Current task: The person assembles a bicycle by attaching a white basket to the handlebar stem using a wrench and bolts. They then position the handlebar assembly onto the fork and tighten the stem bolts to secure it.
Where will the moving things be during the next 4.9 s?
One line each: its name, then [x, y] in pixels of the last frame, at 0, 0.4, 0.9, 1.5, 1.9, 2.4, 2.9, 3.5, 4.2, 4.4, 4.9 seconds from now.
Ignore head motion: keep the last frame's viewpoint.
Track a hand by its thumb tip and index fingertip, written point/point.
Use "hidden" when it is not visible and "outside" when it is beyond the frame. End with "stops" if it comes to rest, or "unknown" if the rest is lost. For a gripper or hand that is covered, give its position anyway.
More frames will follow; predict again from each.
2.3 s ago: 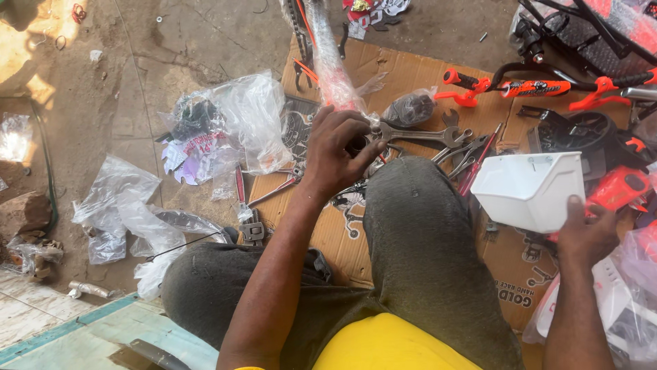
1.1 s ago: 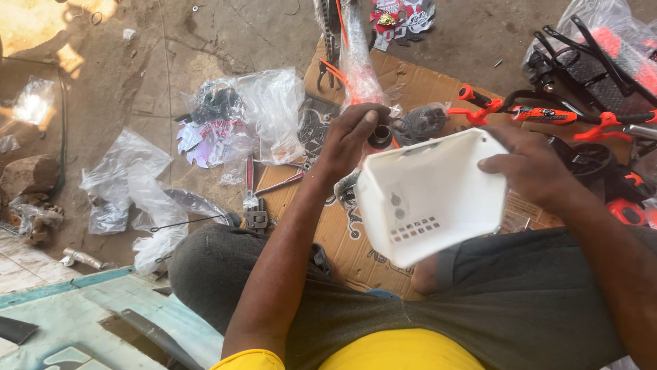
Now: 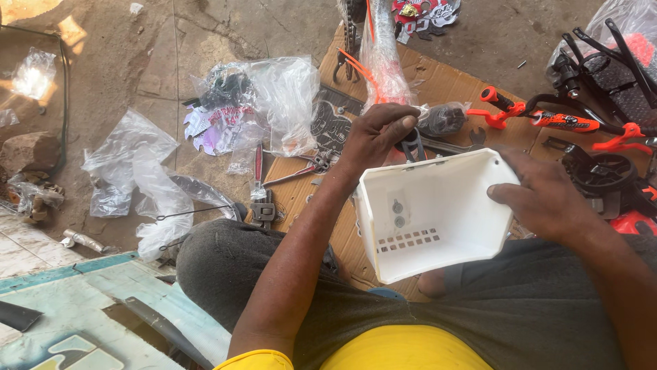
white plastic basket: [436, 214] [434, 216] [407, 208] [427, 216] [410, 212] [404, 213] [422, 218] [415, 217] stops
left hand: [412, 124]/[415, 120] [399, 122]/[407, 123] [389, 131]/[398, 117] [400, 199]/[398, 161] [366, 174]/[381, 160] [361, 173]/[374, 160] [356, 177]/[387, 165] [355, 179]/[386, 162] [357, 180]/[384, 163] stops
right hand: [494, 187]/[490, 153] [492, 189]/[486, 156] [464, 192]/[473, 156] [420, 121]/[405, 110] [403, 129]/[393, 126] [409, 177]/[404, 158] [408, 134]/[390, 125] [395, 144]/[389, 132] [395, 139]/[383, 110] [389, 142]/[391, 110] [385, 129]/[389, 106]

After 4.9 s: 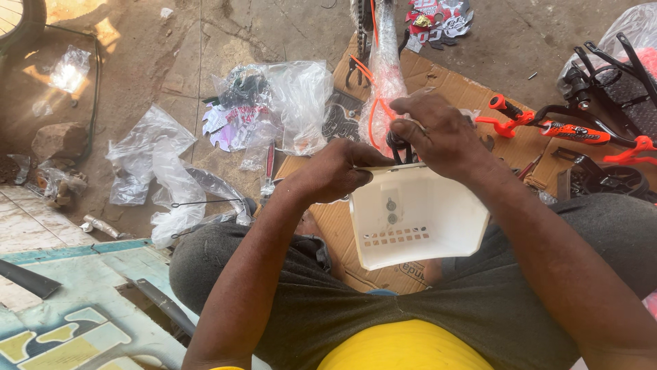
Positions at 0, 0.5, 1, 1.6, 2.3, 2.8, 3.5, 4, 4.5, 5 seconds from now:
right hand: [393, 128]/[397, 106] [420, 111]/[412, 94] [416, 115]/[410, 99] [414, 114]/[408, 97] [387, 139]/[389, 111] [385, 138]/[396, 123] [388, 141]/[386, 120] [386, 139]/[393, 112] [391, 135]/[395, 115] [387, 141]/[388, 127]

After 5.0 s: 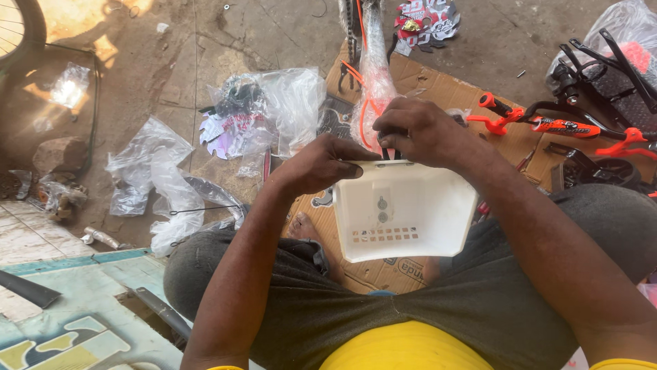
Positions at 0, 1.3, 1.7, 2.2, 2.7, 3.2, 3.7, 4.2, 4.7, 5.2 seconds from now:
white plastic basket: [403, 210] [401, 208] [399, 203] [403, 197] [416, 201] [411, 214] [417, 214] [415, 224] [415, 223] [422, 220]
large open-ended wrench: hidden hidden hidden hidden hidden [445, 165] [454, 170] [505, 133] [467, 129] [490, 191]
black headset lock nut: hidden hidden hidden hidden [393, 133] [393, 133] [393, 133] [393, 133] [392, 137] [395, 161]
left hand: [356, 174]/[374, 157] [355, 171]/[371, 153] [355, 169]/[371, 151] [359, 164]/[377, 145] [364, 160]/[360, 142] [342, 210]/[356, 187] [350, 222]/[366, 205] [347, 215]/[357, 203] [348, 198]/[362, 189] [354, 232]/[359, 205]
right hand: [378, 141]/[379, 128] [377, 140]/[396, 125] [378, 134]/[403, 135] [387, 132]/[397, 128] [433, 100]/[442, 99] [450, 174]/[451, 163] [439, 179]/[452, 165] [489, 148]/[500, 141] [447, 143]/[450, 129] [469, 202]/[469, 187]

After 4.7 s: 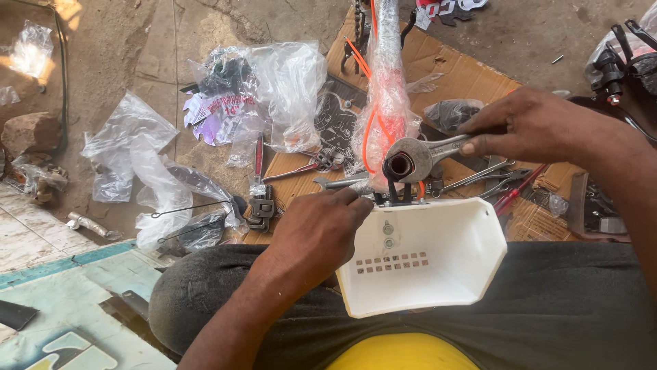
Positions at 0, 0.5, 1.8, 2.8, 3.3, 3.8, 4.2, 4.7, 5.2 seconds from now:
white plastic basket: [419, 257] [429, 270] [411, 242] [394, 240] [402, 246] [409, 250] [400, 246] [400, 247] [408, 250]
large open-ended wrench: [488, 139] [505, 213] [496, 159] [535, 21] [480, 121] [427, 87] [462, 119] [475, 143] [472, 170]
black headset lock nut: [400, 164] [401, 185] [387, 162] [387, 162] [387, 162] [386, 163] [382, 159] [384, 156] [386, 185]
left hand: [345, 222]/[362, 210] [350, 266]/[357, 232] [392, 196]/[390, 190] [400, 194]/[381, 182] [405, 203]/[386, 197] [410, 209]/[390, 203] [402, 204]/[385, 200] [391, 204]/[381, 180] [338, 233]/[334, 224]
right hand: [463, 155]/[467, 134] [480, 226]/[481, 203] [493, 170]/[484, 148] [522, 35]/[507, 32] [445, 122]/[440, 118] [404, 140]/[407, 120] [411, 155]/[430, 137] [417, 154]/[427, 136] [426, 192]/[434, 170]

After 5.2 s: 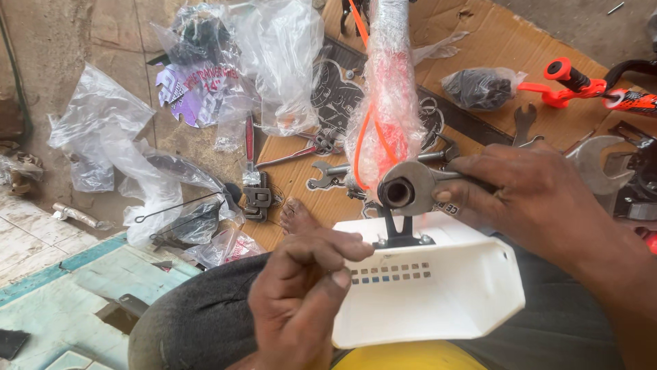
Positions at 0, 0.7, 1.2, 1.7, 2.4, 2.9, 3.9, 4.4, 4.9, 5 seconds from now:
large open-ended wrench: [503, 178] [527, 166] [514, 141] [514, 140] [502, 163] [539, 172] [504, 172] [476, 211] [470, 218] [470, 212]
plastic-wrapped orange bicycle frame: [391, 82] [391, 82] [395, 48] [392, 42] [389, 41] [408, 44] [393, 75] [392, 91] [398, 86] [400, 82]
black headset lock nut: [397, 192] [406, 187] [409, 177] [404, 179] [399, 182] [425, 178] [409, 191] stops
left hand: [343, 272]/[338, 264] [376, 203]/[367, 158] [394, 162]/[387, 151] [400, 166]/[389, 151] [397, 162]/[391, 144] [403, 166]/[397, 148] [393, 189]/[390, 158] [389, 209]/[383, 158] [379, 200]/[377, 164] [382, 203]/[385, 171]
right hand: [446, 202]/[455, 172] [451, 187]/[464, 158] [445, 159]/[455, 138] [438, 160]/[450, 134] [460, 166]/[465, 159] [499, 180]/[494, 150] [487, 190]/[492, 163] [466, 213]/[468, 205] [455, 223]/[460, 201] [454, 217]/[460, 197]

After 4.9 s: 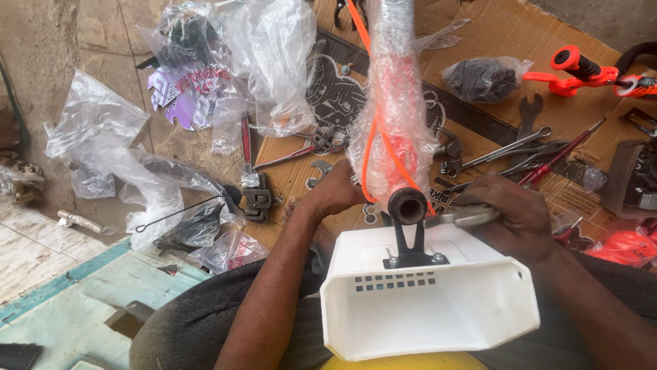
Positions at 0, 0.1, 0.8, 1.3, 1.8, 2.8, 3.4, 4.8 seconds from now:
white plastic basket: [427, 294] [427, 294] [427, 294] [427, 294] [427, 294] [427, 294] [418, 253] [414, 286]
large open-ended wrench: [472, 219] [473, 213] [510, 161] [454, 175] [523, 157] [523, 151] [534, 91] [524, 95]
plastic-wrapped orange bicycle frame: [394, 87] [395, 83] [394, 48] [390, 44] [394, 84] [391, 100] stops
black headset lock nut: [408, 206] [408, 206] [408, 206] [408, 206] [408, 206] [408, 206] [406, 160] [401, 171]
left hand: [379, 198]/[377, 161] [383, 201]/[386, 168] [396, 172]/[391, 151] [388, 160]/[388, 153] [380, 188]/[387, 163] [356, 165]/[332, 168] [434, 179]/[387, 175] [430, 225]/[403, 216]
right hand: [457, 223]/[462, 202] [456, 219]/[462, 198] [483, 170]/[492, 161] [452, 176]/[451, 163] [505, 157]/[513, 154] [463, 161]/[473, 144] [450, 112]/[473, 83] [456, 150]/[457, 103]

